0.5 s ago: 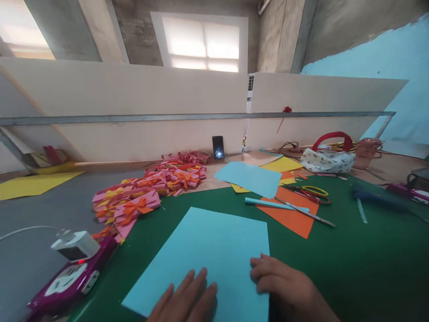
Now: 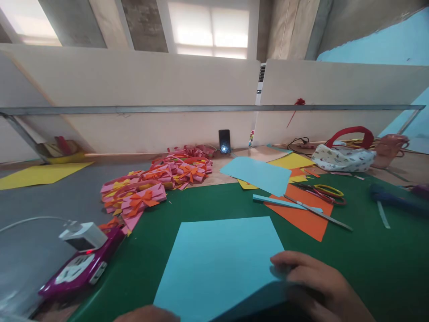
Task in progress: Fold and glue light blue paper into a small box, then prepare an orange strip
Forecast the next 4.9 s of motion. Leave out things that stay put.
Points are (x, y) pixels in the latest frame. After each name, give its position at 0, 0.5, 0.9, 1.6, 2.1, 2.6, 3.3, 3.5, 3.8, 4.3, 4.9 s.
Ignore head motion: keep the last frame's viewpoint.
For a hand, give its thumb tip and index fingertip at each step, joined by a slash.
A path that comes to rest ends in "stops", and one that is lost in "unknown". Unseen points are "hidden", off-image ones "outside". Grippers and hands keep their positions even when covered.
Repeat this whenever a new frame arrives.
light blue paper sheet: (225, 267) (228, 275) (233, 271) (222, 220) (217, 209) (226, 219) (227, 221) (226, 220) (225, 217) (222, 198) (226, 228)
right hand: (289, 290)/(286, 297) (277, 251)/(278, 257) (278, 249)/(278, 251) (252, 217)/(245, 200) (255, 198)/(256, 198) (261, 195)/(261, 196) (263, 200)/(263, 199) (262, 197)/(264, 199) (260, 192)/(264, 196) (262, 182)/(257, 184) (284, 222)/(274, 227)

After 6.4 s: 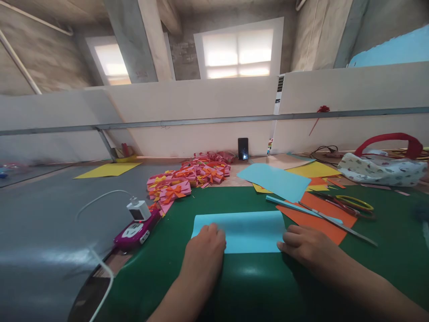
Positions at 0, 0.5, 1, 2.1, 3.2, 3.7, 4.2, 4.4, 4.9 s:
left hand: (217, 241)/(220, 250) (230, 236)/(228, 225) (237, 242)/(256, 236) (238, 234)/(231, 210) (234, 240)/(227, 217) (224, 240)/(225, 216) unknown
right hand: (281, 244)/(286, 251) (283, 245)/(286, 252) (283, 246)/(284, 250) (284, 246)/(289, 252) (272, 239)/(261, 228) (208, 246)/(221, 217) (256, 238)/(262, 214) (268, 234)/(275, 209) (261, 237)/(266, 214)

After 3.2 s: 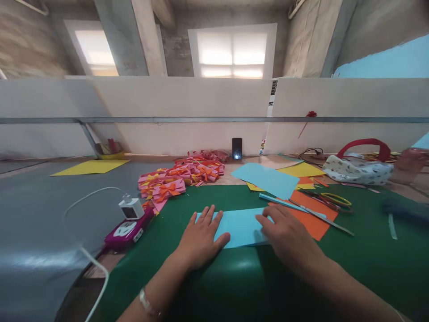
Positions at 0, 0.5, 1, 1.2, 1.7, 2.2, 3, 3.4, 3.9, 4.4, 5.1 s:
light blue paper sheet: (233, 227) (237, 224) (231, 228) (235, 228) (234, 227) (229, 229) (242, 252) (236, 250) (229, 240) (231, 232) (231, 222)
left hand: (230, 234)/(222, 213) (220, 236)/(220, 213) unknown
right hand: (265, 232)/(255, 223) (206, 241)/(216, 213) (250, 232)/(256, 210) (261, 228)/(267, 206) (255, 231)/(259, 211) (259, 232)/(262, 211) (263, 247)/(263, 254) (237, 199)/(237, 194) (247, 209)/(244, 204) (248, 202)/(247, 201) (245, 187)/(245, 189)

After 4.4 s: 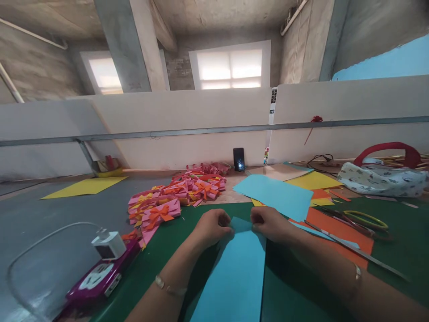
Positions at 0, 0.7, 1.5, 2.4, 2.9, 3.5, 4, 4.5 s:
light blue paper sheet: (236, 274) (235, 261) (240, 260) (248, 265) (240, 269) (250, 264) (265, 263) (273, 270)
left hand: (233, 235)/(231, 227) (243, 224)/(238, 222) (246, 239)/(245, 234) (249, 214)/(241, 225) (244, 213)/(235, 224) (233, 204)/(228, 214) (236, 204)/(228, 216) (240, 219)/(232, 221)
right hand: (256, 228)/(254, 227) (251, 209)/(251, 211) (252, 204)/(254, 212) (249, 213)/(252, 221) (248, 219)/(250, 223) (248, 202)/(252, 210) (252, 199)/(256, 209) (242, 210)/(249, 223)

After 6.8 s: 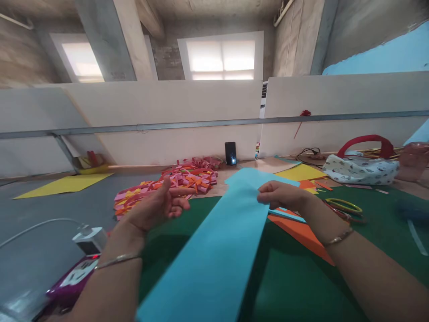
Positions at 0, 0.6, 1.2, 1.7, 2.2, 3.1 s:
light blue paper sheet: (218, 246) (227, 257) (234, 258) (242, 263) (241, 263) (245, 276)
left hand: (181, 180)/(197, 194) (228, 203)/(225, 209) (227, 199)/(220, 210) (226, 209)/(218, 212) (215, 202)/(216, 206) (221, 210)/(217, 205)
right hand: (254, 201)/(269, 201) (242, 186)/(249, 205) (242, 203)/(248, 207) (245, 205)/(249, 211) (242, 198)/(242, 206) (240, 213)/(242, 205)

